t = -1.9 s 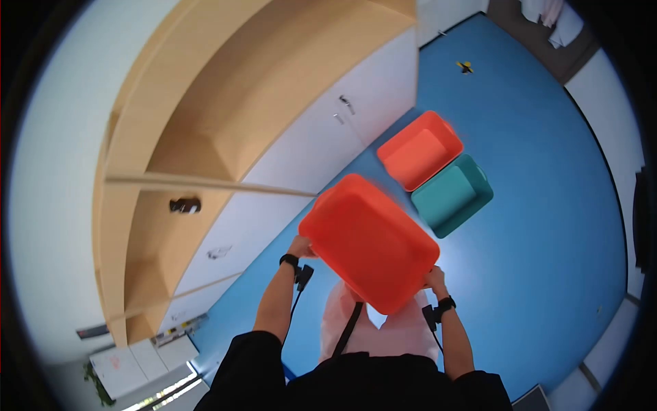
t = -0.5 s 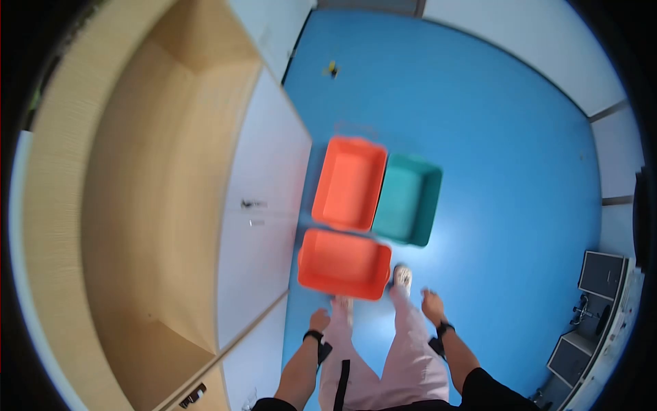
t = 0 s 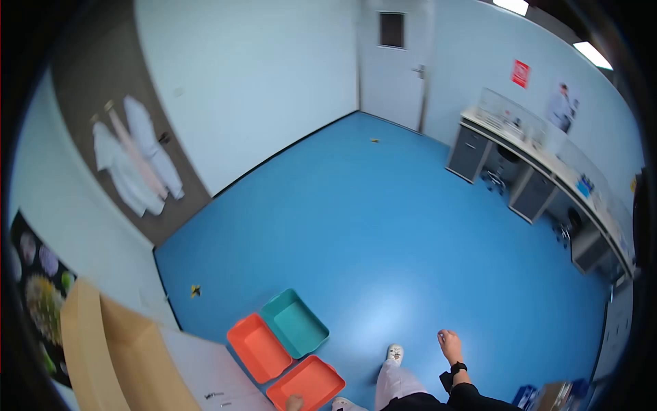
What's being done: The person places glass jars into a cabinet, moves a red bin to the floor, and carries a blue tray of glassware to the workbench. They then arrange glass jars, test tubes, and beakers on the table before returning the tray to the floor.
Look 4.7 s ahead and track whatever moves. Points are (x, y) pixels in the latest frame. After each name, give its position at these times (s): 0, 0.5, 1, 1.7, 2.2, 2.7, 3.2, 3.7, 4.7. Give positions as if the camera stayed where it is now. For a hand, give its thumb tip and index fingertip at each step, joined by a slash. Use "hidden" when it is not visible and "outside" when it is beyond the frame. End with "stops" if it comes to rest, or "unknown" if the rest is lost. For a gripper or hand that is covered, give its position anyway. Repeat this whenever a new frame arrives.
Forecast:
left hand: (296, 395)/(297, 394) (355, 317)/(354, 317) (394, 255)/(392, 257) (483, 219)/(483, 221) (531, 229)/(530, 232) (576, 259)/(575, 262) (590, 286)/(588, 288) (601, 304)/(599, 306) unknown
right hand: (437, 337)/(438, 336) (484, 331)/(484, 331) (501, 290)/(500, 291) (530, 264)/(529, 266) (543, 298)/(541, 298) (566, 321)/(564, 323) (580, 356)/(578, 357) (586, 366)/(585, 366) unknown

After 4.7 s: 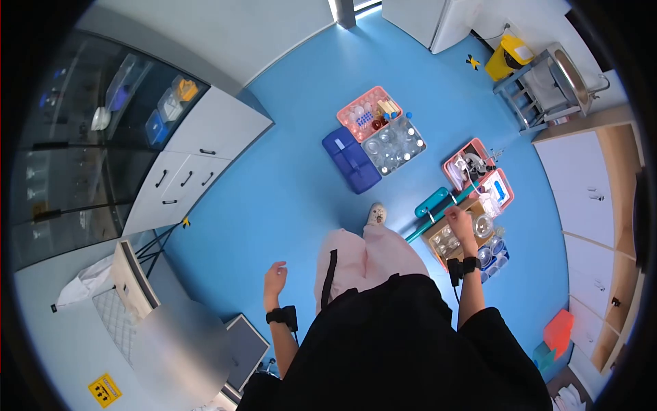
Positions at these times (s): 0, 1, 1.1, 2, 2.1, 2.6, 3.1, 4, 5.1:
blue-gray tray of glassware: (394, 146) (394, 146) (394, 146) (392, 147) (392, 148) (392, 150) (398, 150) (402, 146) (365, 184)
left hand: (284, 268)/(284, 262) (367, 180)/(364, 179) (376, 180)/(373, 179) (375, 164)/(367, 165) (375, 163)/(367, 165) (376, 163)/(367, 165) (379, 167)/(376, 169) (379, 163)/(376, 163) (331, 232)/(330, 235)
right hand: (449, 217)/(448, 214) (463, 149)/(461, 152) (460, 144)/(458, 147) (421, 140)/(424, 141) (419, 140)/(422, 141) (422, 143)/(424, 144) (425, 139)/(426, 138) (432, 135)/(432, 134) (407, 132)/(406, 126)

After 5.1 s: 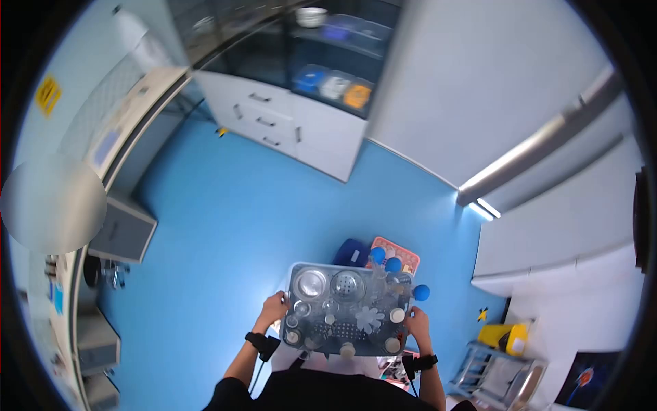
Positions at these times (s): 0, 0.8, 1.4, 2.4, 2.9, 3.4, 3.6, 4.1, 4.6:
blue-gray tray of glassware: (346, 310) (173, 265) (111, 236) (81, 213) (83, 212) (77, 210) stops
glass vessel with two blue-bulb pipettes: (380, 275) (380, 275) (380, 275) (380, 275) (380, 275) (380, 275) (380, 275) (69, 188) (70, 189)
glass cylinder with one blue-bulb pipette: (410, 294) (410, 294) (410, 294) (410, 294) (410, 294) (410, 294) (410, 294) (72, 178) (75, 177)
left hand: (290, 301)/(285, 300) (148, 298)/(151, 300) (100, 271)/(103, 274) (73, 242)/(75, 245) (74, 238)/(76, 240) (65, 228)/(65, 229) (60, 202)/(60, 203) (69, 188)/(71, 187) (72, 188)/(71, 187)
right hand: (404, 317)/(408, 313) (202, 226)/(204, 223) (126, 192)/(129, 191) (92, 182)/(94, 181) (93, 185)/(96, 183) (89, 184)/(92, 179) (79, 176)/(80, 169) (72, 181)/(72, 175) (76, 178)/(75, 174)

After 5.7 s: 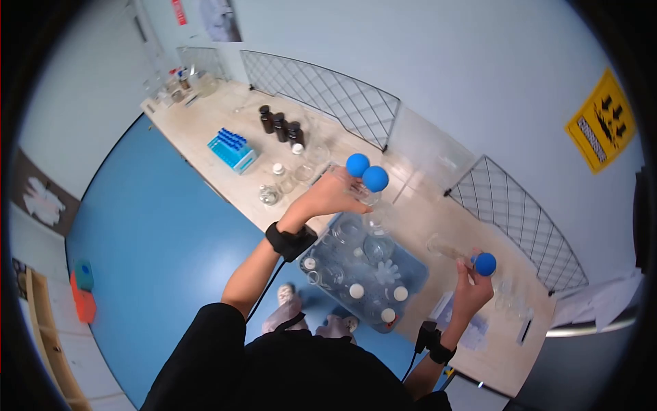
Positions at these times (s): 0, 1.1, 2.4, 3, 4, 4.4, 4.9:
glass vessel with two blue-bulb pipettes: (371, 199) (171, 192) (205, 130) (209, 124) (209, 117) stops
glass cylinder with one blue-bulb pipette: (458, 254) (212, 158) (229, 104) (223, 105) stops
left hand: (367, 211)/(361, 192) (151, 187)/(149, 183) (204, 122)/(206, 117) (202, 122)/(210, 112) (236, 102)/(242, 96) (208, 111)/(213, 104) (195, 156)/(200, 155)
right hand: (459, 262)/(472, 251) (191, 151)/(198, 144) (222, 98)/(228, 93) (218, 100)/(224, 98) (218, 103)/(224, 97) (218, 111)/(226, 106) (208, 171)/(215, 168)

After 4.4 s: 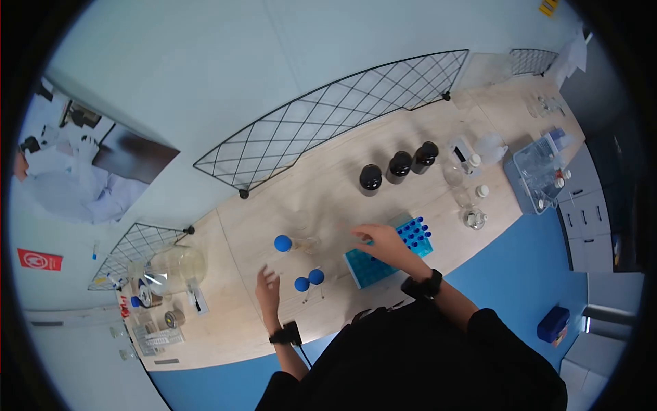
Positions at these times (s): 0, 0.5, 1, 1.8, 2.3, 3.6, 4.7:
slim clear graduated cylinder: hidden hidden hidden hidden hidden (545, 194) (562, 183)
clear cylinder with whitish base: hidden hidden hidden hidden hidden (555, 203) (570, 187)
left hand: (278, 277)/(266, 265) (389, 311)/(385, 302) (513, 271)/(516, 261) (543, 190)/(540, 174) (541, 187)/(537, 179) (547, 191)/(542, 185) (564, 187)/(560, 179)
right hand: (357, 248)/(352, 232) (471, 278)/(470, 267) (535, 299)/(537, 292) (563, 194)/(565, 183) (549, 175)/(547, 170) (557, 200)/(553, 188) (573, 192)/(569, 184)

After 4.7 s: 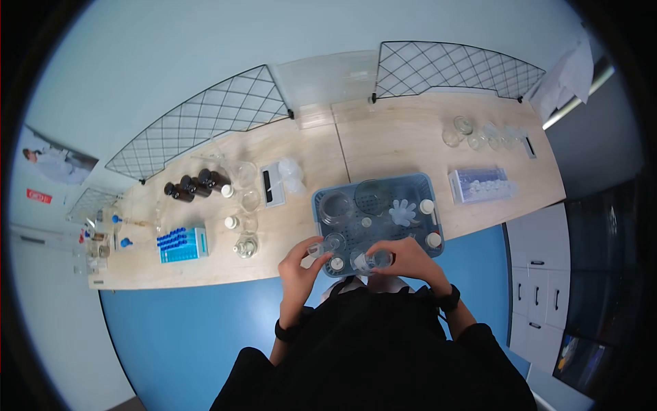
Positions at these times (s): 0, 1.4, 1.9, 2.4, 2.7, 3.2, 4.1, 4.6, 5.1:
slim clear graduated cylinder: (324, 247) (519, 222) (522, 192) (522, 191) (525, 188) (526, 183) stops
clear cylinder with whitish base: (372, 261) (543, 252) (548, 206) (529, 168) (525, 161) stops
left hand: (329, 254)/(320, 239) (551, 229)/(553, 216) (548, 193)/(547, 183) (547, 186)/(544, 177) (549, 182)/(546, 173) (549, 177)/(546, 169) (551, 182)/(546, 163) (474, 134)/(468, 111) (454, 139)/(453, 121)
right hand: (376, 271)/(373, 255) (547, 255)/(551, 247) (551, 206)/(553, 200) (533, 170)/(531, 162) (529, 164)/(526, 155) (527, 163)/(523, 153) (525, 141)/(521, 126) (524, 136)/(518, 116) (519, 139)/(511, 124)

